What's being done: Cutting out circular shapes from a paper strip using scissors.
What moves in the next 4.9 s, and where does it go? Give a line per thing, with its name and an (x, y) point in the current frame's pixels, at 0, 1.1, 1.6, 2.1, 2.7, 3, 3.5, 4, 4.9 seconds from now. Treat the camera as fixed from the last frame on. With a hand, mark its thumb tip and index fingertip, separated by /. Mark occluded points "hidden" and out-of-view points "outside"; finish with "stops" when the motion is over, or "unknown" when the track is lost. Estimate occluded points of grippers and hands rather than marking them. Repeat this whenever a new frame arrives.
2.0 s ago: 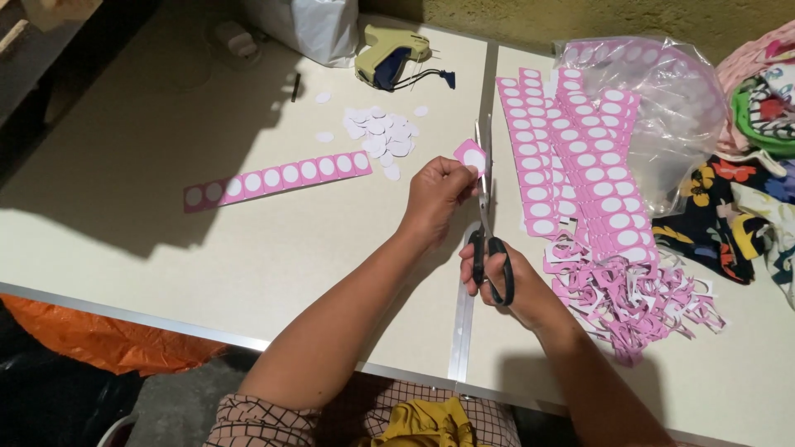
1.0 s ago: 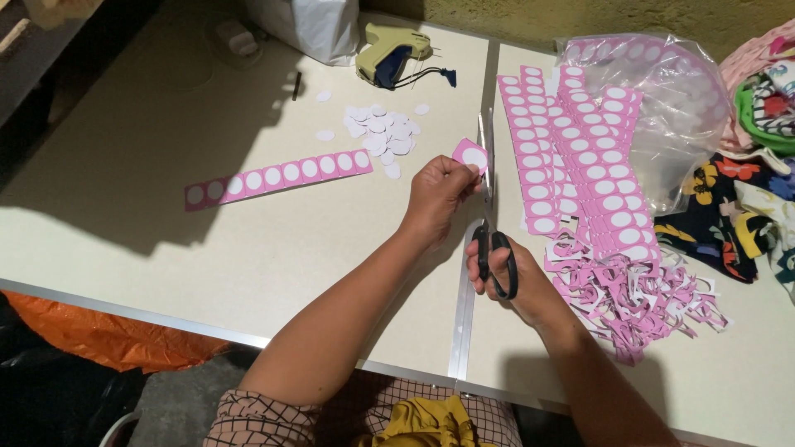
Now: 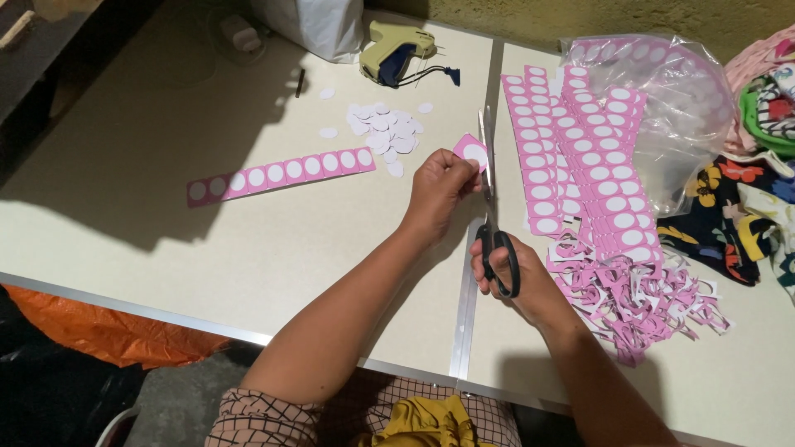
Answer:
small pink paper piece with white oval: (472, 153) (474, 162) (470, 162) (465, 164) (460, 165) (465, 162) stops
left hand: (475, 164)/(466, 168) (476, 173)/(464, 176) (468, 173)/(458, 174) (468, 173)/(453, 176) (461, 172)/(446, 175) (466, 162)/(456, 168) (474, 174)/(465, 178) (471, 172)/(461, 176) (470, 169)/(461, 173)
right hand: (499, 243)/(474, 251) (521, 254)/(483, 253) (515, 251)/(482, 256) (510, 254)/(482, 259) (502, 255)/(482, 262) (496, 249)/(479, 255) (507, 251)/(474, 255) (505, 251)/(475, 256) (496, 249)/(477, 256)

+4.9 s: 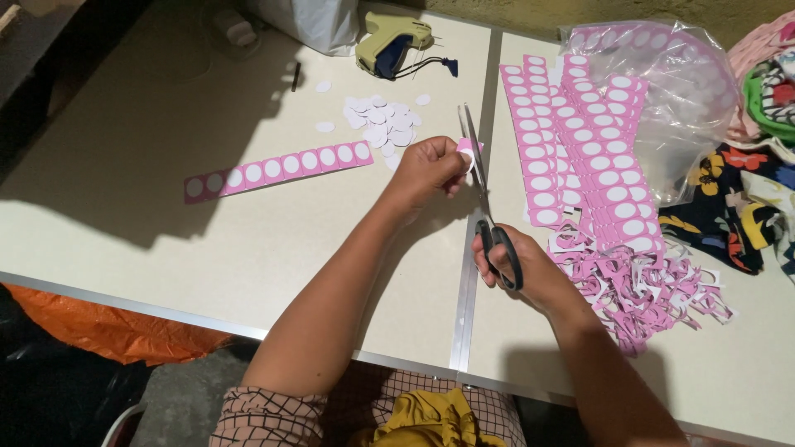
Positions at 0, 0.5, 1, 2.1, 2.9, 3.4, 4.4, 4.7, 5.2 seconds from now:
left hand: (467, 161)/(458, 165) (478, 166)/(466, 172) (475, 169)/(462, 173) (481, 167)/(472, 173) (481, 170)/(470, 175) (465, 175)/(453, 177) (478, 161)/(470, 169) (478, 170)/(464, 175) (475, 169)/(462, 173)
right hand: (494, 241)/(476, 249) (510, 247)/(472, 246) (507, 250)/(472, 249) (503, 234)/(476, 243) (507, 245)/(473, 246) (503, 251)/(475, 254) (500, 238)/(473, 243) (508, 248)/(468, 247) (507, 245)/(471, 247)

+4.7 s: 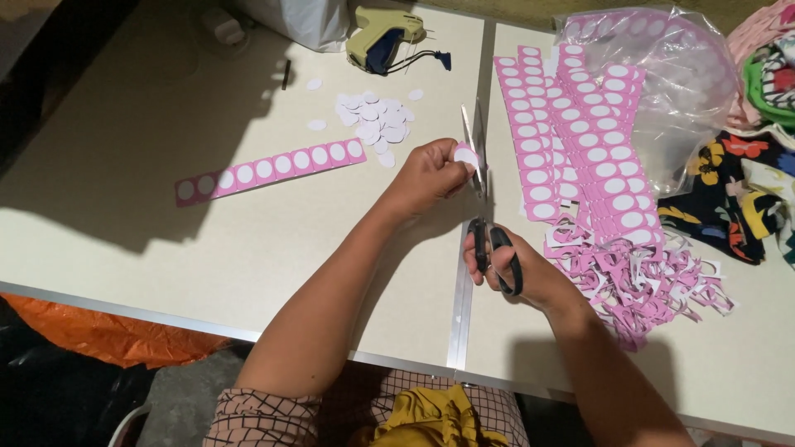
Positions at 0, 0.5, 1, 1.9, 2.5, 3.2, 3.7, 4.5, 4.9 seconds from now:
small pink paper piece with white oval: (466, 156) (463, 156) (453, 157) (452, 157) (466, 161) (459, 164) (452, 169) (465, 162) (462, 165)
left hand: (473, 168)/(459, 173) (471, 166)/(457, 171) (459, 170)/(442, 173) (458, 168)/(446, 171) (464, 163)/(456, 168) (456, 168)/(448, 171) (450, 172)/(441, 172) (467, 167)/(458, 170) (462, 170)/(452, 173)

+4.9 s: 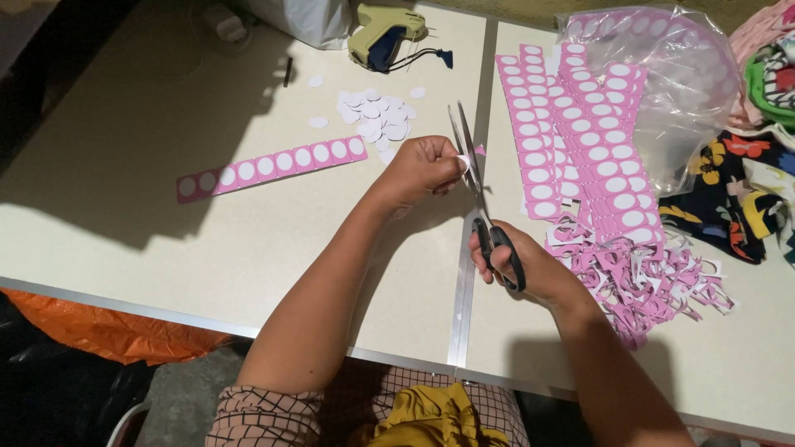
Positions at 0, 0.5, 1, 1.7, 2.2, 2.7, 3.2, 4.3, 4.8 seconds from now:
black-handled scissors: (479, 199) (477, 200) (475, 202) (476, 205) (483, 197) (506, 181) (525, 182) (504, 191) (463, 199)
small pink paper piece with white oval: (463, 163) (459, 163) (456, 164) (454, 166) (458, 164) (440, 141) hidden hidden hidden
long pink paper strip with white ovals: (272, 165) (272, 165) (272, 165) (272, 165) (272, 165) (272, 165) (272, 165) (272, 165) (290, 184)
left hand: (464, 167)/(453, 171) (458, 170)/(448, 171) (454, 170)/(446, 171) (451, 173)/(447, 172) (459, 170)/(453, 171) (435, 141)/(438, 133) (451, 203)/(444, 181) (476, 164)/(470, 143) (353, 182)/(344, 164)
right hand: (500, 249)/(472, 249) (493, 250)/(476, 252) (492, 250)/(476, 253) (490, 254)/(479, 256) (486, 233)/(483, 244) (494, 214)/(492, 228) (502, 205)/(501, 238) (483, 210)/(483, 241) (460, 225)/(458, 247)

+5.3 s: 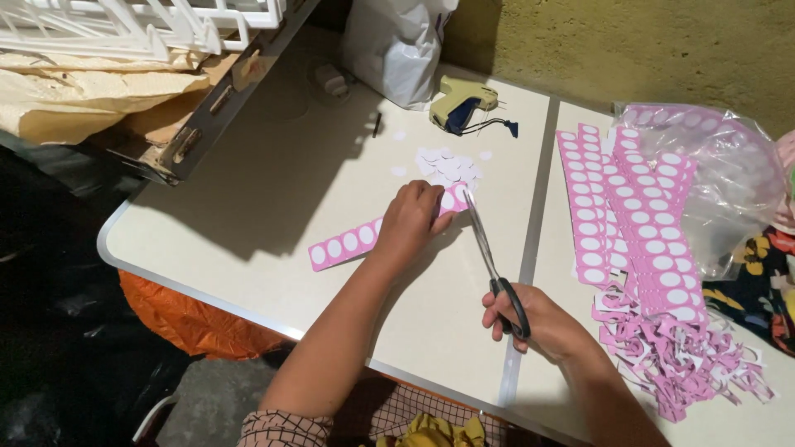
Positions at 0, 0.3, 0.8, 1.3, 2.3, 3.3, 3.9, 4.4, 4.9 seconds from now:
black-handled scissors: (489, 266) (489, 268) (490, 268) (488, 269) (487, 270) (516, 243) (515, 244) (511, 245) (510, 255)
long pink paper strip with white ovals: (389, 227) (386, 219) (406, 227) (407, 229) (404, 235) (378, 222) stops
small pink paper piece with white oval: hidden hidden hidden hidden hidden (477, 218) (478, 227) (491, 203) (487, 191)
left hand: (455, 215)/(439, 191) (445, 204)/(431, 180) (463, 230)/(456, 203) (467, 227)/(457, 205) (467, 229)/(453, 209) (449, 216)/(442, 184) (472, 222)/(474, 204) (486, 207)/(482, 200) (487, 196)/(483, 197)
right hand: (493, 291)/(491, 308) (503, 298)/(487, 312) (504, 297)/(485, 315) (500, 295)/(486, 313) (493, 296)/(489, 315) (520, 261)/(505, 282) (517, 259)/(503, 282) (511, 269)/(498, 283) (524, 280)/(489, 292)

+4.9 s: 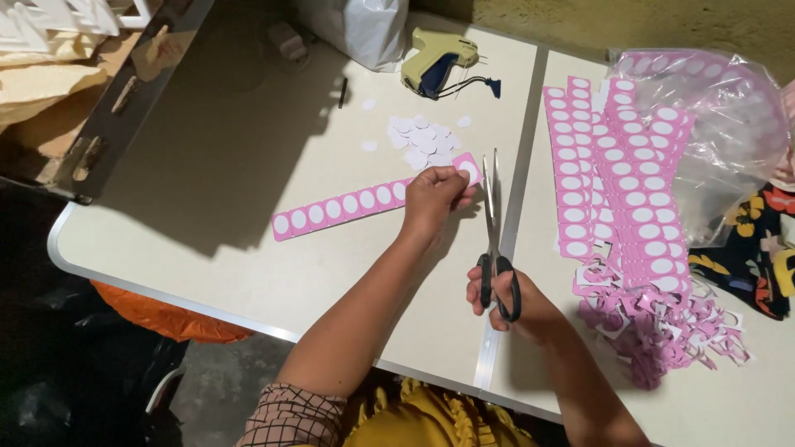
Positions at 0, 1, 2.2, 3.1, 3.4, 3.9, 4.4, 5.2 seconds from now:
small pink paper piece with white oval: (466, 171) (480, 186) (478, 184) (478, 185) (481, 191) (478, 191) (475, 190) (472, 190)
left hand: (465, 176)/(462, 177) (481, 193)/(472, 199) (479, 188)/(469, 195) (482, 191)/(471, 195) (482, 198)/(472, 200) (477, 200)/(469, 200) (473, 200)/(467, 198) (471, 195)/(462, 195)

